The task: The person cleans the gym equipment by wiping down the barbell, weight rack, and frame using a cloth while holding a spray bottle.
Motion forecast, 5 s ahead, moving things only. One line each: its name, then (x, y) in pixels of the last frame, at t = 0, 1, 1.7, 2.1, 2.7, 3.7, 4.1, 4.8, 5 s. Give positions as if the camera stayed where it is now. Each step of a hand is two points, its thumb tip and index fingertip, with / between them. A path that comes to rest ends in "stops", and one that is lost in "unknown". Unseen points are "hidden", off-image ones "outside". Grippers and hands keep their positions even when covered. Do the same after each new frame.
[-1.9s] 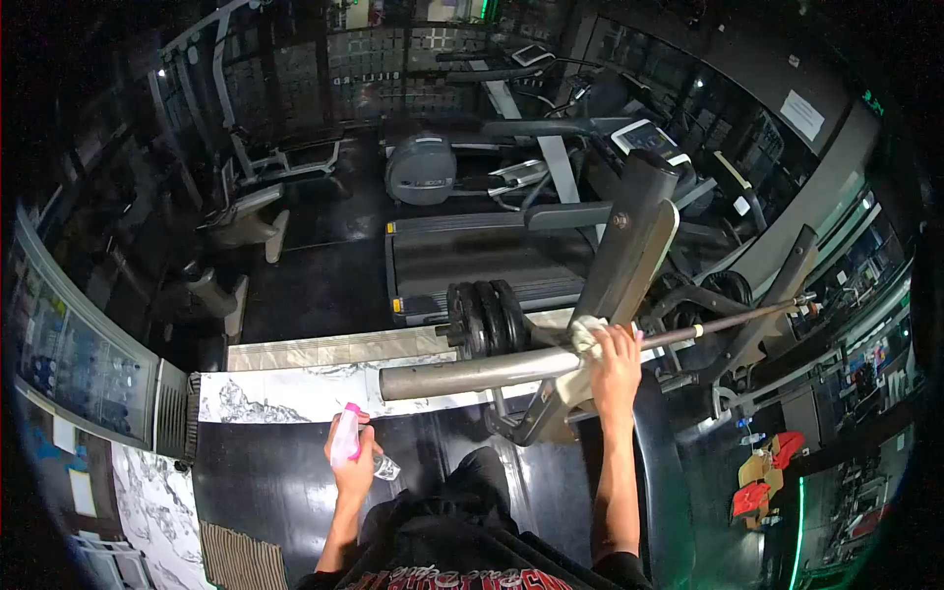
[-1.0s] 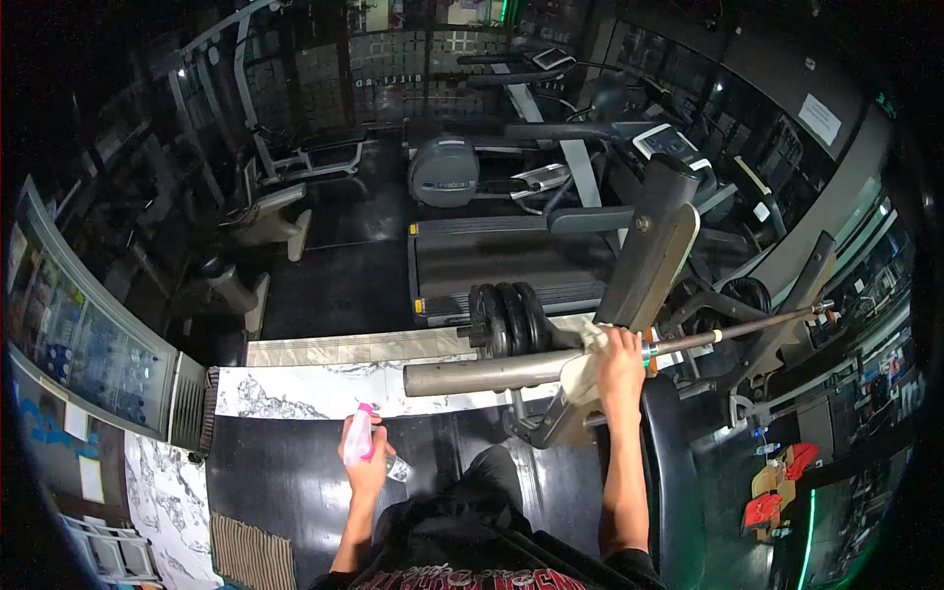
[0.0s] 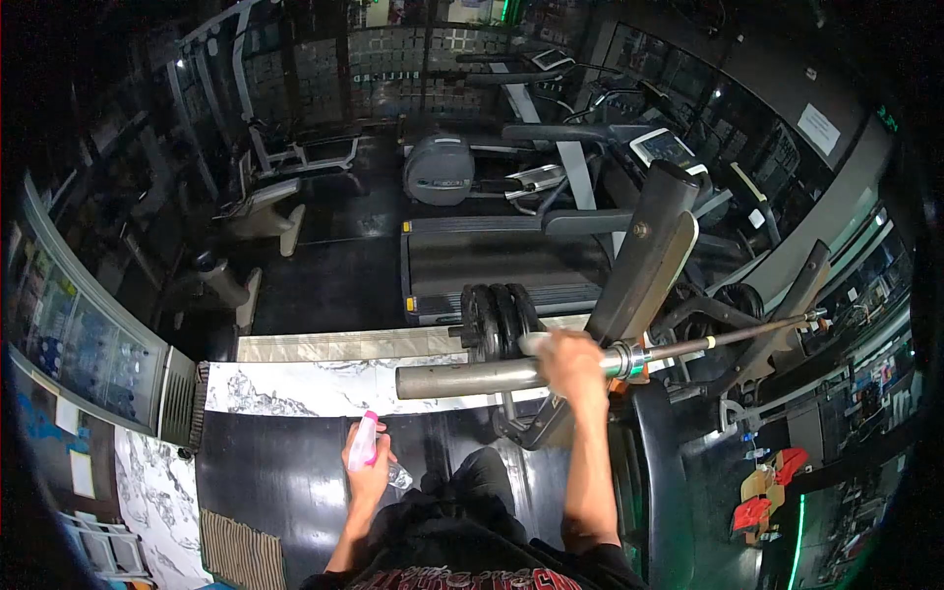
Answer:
clear spray bottle with pink nozzle: (370, 448) (375, 454) (414, 463) (417, 456) (428, 457) (493, 440) (539, 429) (568, 422) (561, 416)
off-white cleaning cloth: (537, 347) (571, 337) (602, 347) (530, 388) (560, 418) (616, 339) (621, 389) (641, 394) (603, 358)
left hand: (387, 437)/(381, 426) (392, 444)/(387, 436) (434, 456)/(433, 447) (436, 450)/(436, 441) (446, 452)/(447, 443) (513, 437)/(517, 429) (562, 422)/(562, 423) (582, 413)/(585, 412) (581, 411)/(582, 408)
right hand: (539, 354)/(548, 347) (574, 357)/(582, 336) (603, 372)/(605, 347) (548, 401)/(539, 384) (584, 412)/(585, 384) (624, 360)/(634, 333) (634, 406)/(635, 376) (654, 387)/(652, 367) (612, 373)/(608, 344)

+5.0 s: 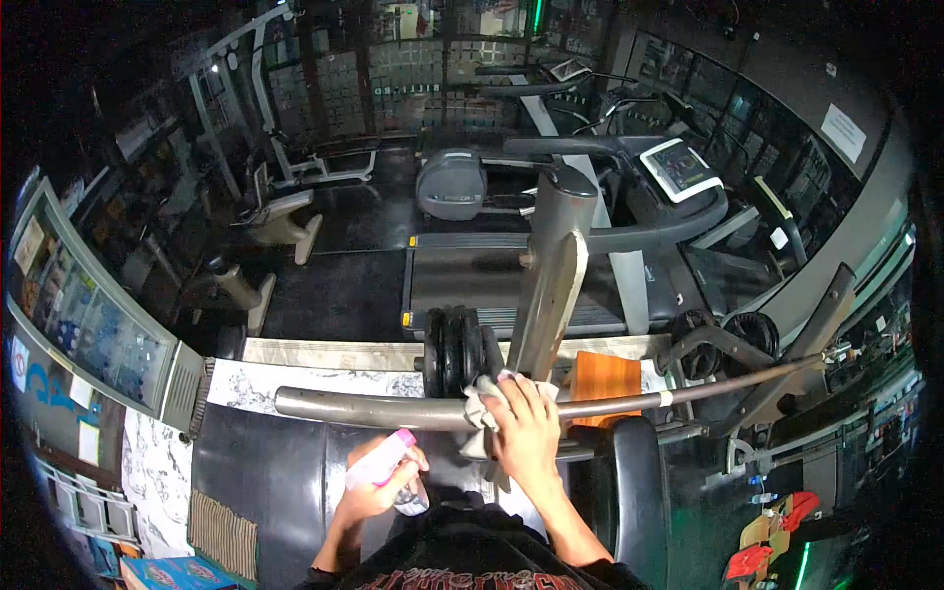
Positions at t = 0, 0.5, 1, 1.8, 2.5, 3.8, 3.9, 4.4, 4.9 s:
clear spray bottle with pink nozzle: (386, 465) (311, 361) (364, 345) (403, 322) (405, 315) (340, 337) (334, 337) (300, 374) (312, 407)
off-white cleaning cloth: (487, 409) (506, 450) (504, 484) (561, 461) (565, 225) (540, 348) (541, 378) (535, 217) (588, 208)
left hand: (416, 465)/(415, 462) (345, 378)/(349, 369) (388, 367)/(392, 355) (427, 330)/(427, 325) (426, 326)/(433, 311) (366, 347)/(372, 338) (359, 350)/(366, 340) (327, 391)/(332, 384) (335, 423)/(342, 418)
right hand: (502, 427)/(489, 395) (520, 463)/(522, 448) (533, 500)/(532, 487) (572, 508)/(598, 473) (545, 262)/(547, 236) (519, 379)/(523, 361) (515, 395)/(520, 381) (544, 180)/(553, 160) (550, 175)/(560, 180)

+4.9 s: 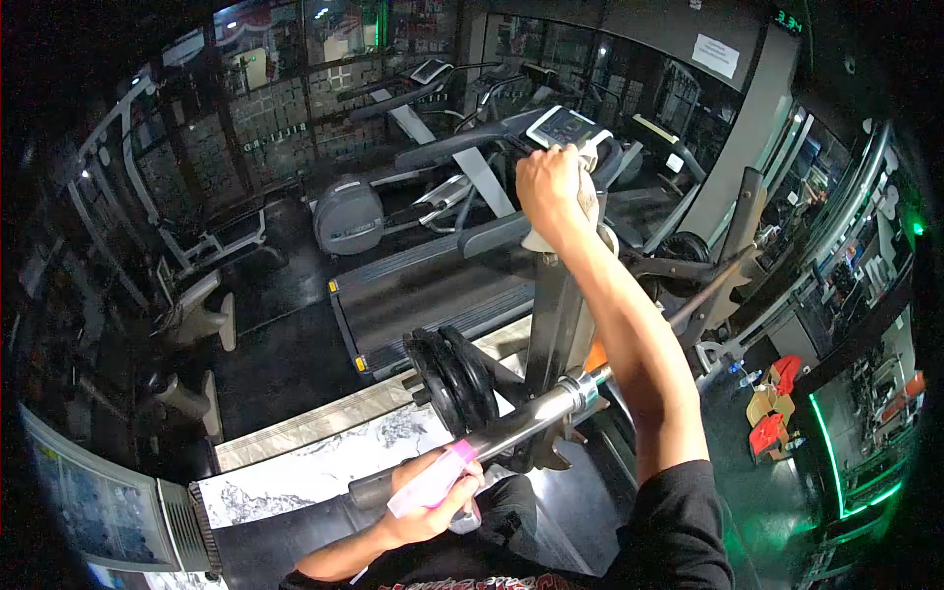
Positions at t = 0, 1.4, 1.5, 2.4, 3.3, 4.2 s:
clear spray bottle with pink nozzle: (437, 482) (448, 471) (449, 471) (461, 463) (471, 467) (486, 481)
off-white cleaning cloth: (572, 199) (550, 222) (553, 221) (540, 305) (559, 293) (594, 330)
left hand: (474, 481)/(475, 473) (476, 477)/(482, 464) (480, 471)/(485, 464) (492, 469)/(499, 460) (500, 475)/(504, 466) (515, 487)/(521, 481)
right hand: (532, 178)/(538, 181) (570, 232)/(565, 210) (531, 239)/(528, 219) (524, 320)/(528, 303) (554, 336)/(547, 316) (604, 343)/(592, 326)

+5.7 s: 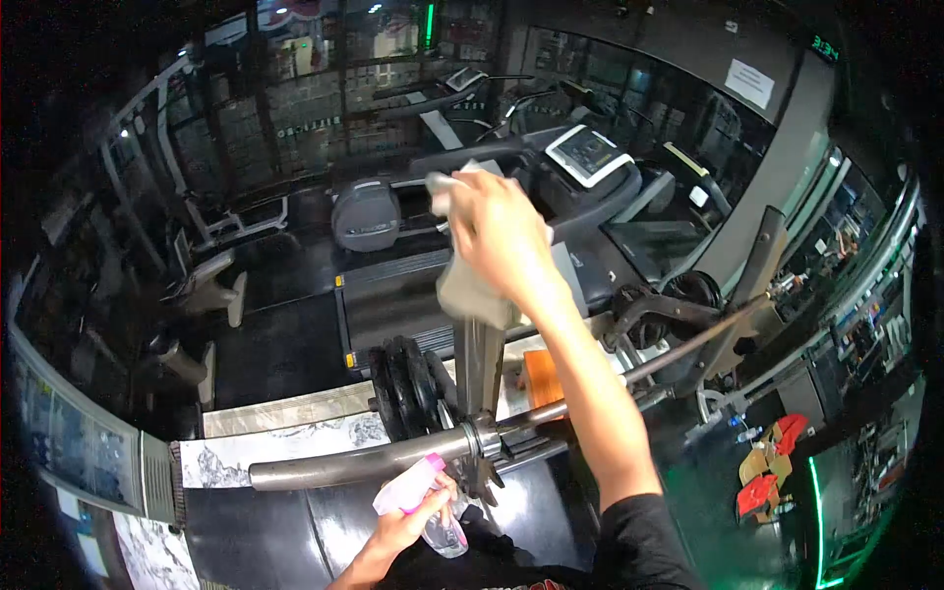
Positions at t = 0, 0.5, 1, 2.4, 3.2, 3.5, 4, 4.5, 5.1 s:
clear spray bottle with pink nozzle: (417, 494) (436, 510) (430, 557) (490, 555) (529, 507) (523, 512) (522, 511) (531, 504) (564, 503)
off-white cleaning cloth: (472, 265) (474, 207) (517, 246) (489, 306) (570, 268) (496, 362) (551, 303) (509, 409) (507, 413)
left hand: (445, 493)/(448, 488) (460, 502)/(459, 494) (460, 549)/(457, 541) (512, 540)/(511, 535) (552, 495)/(535, 487) (539, 500)/(537, 496) (540, 498)/(521, 492) (555, 498)/(540, 487) (595, 488)/(565, 474)
right hand: (465, 212)/(452, 183) (453, 201)/(452, 210) (549, 219)/(534, 195) (514, 291)/(499, 252) (591, 274)/(576, 252) (508, 390)/(494, 368) (568, 291)/(555, 273) (517, 395)/(503, 391) (522, 412)/(505, 402)

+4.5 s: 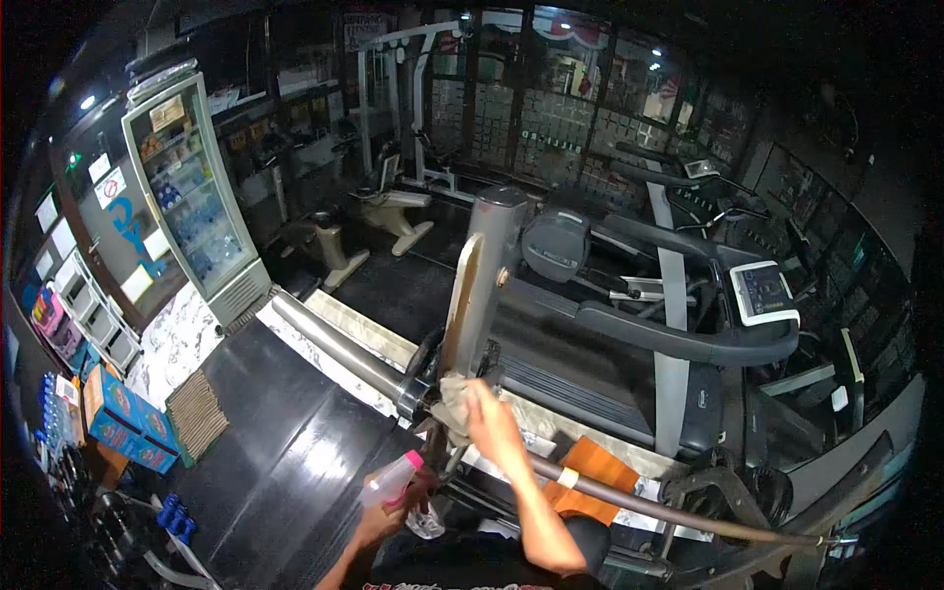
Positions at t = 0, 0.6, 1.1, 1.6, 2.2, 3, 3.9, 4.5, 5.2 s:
clear spray bottle with pink nozzle: (395, 485) (404, 503) (399, 507) (409, 498) (403, 493) (390, 504) (405, 506) (406, 503) (401, 486)
off-white cleaning cloth: (456, 403) (454, 405) (513, 361) (470, 321) (501, 241) (510, 294) (522, 219) (490, 357) (465, 175)
left hand: (415, 503)/(419, 486) (441, 526)/(433, 487) (425, 513)/(429, 489) (442, 511)/(438, 479) (438, 508)/(428, 482) (423, 516)/(414, 480) (436, 521)/(432, 490) (440, 518)/(434, 496) (432, 501)/(428, 479)
right hand: (472, 398)/(466, 386) (466, 418)/(460, 396) (555, 363)/(548, 345) (469, 365)/(460, 324) (492, 280)/(492, 235) (514, 246)/(496, 249) (527, 183)/(504, 185) (485, 308)/(469, 321) (484, 182)/(482, 178)

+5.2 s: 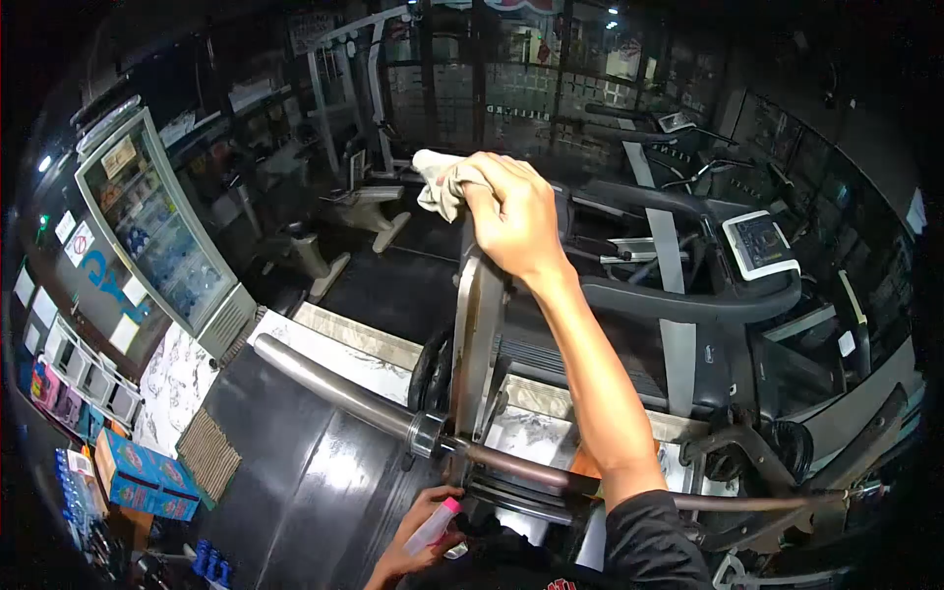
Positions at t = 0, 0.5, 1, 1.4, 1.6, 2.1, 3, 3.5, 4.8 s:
clear spray bottle with pink nozzle: (432, 528) (444, 526) (449, 541) (452, 547) (458, 548) (461, 541) (463, 531) (453, 525) (450, 526)
off-white cleaning cloth: (445, 180) (480, 194) (530, 269) (518, 335) (523, 239) (504, 389) (506, 347) (501, 402) (513, 314)
left hand: (467, 538)/(459, 515) (477, 536)/(473, 509) (484, 550)/(478, 520) (487, 553)/(479, 525) (493, 553)/(485, 528) (494, 546)/(485, 521) (503, 532)/(489, 504) (486, 525)/(475, 505) (483, 528)/(475, 504)
right hand: (472, 185)/(467, 179) (455, 229)/(444, 215) (504, 203)/(485, 216) (513, 275)/(490, 278) (538, 201)/(513, 189) (495, 351)/(477, 348) (507, 292)/(489, 297) (491, 350)/(475, 352) (513, 335)/(510, 303)

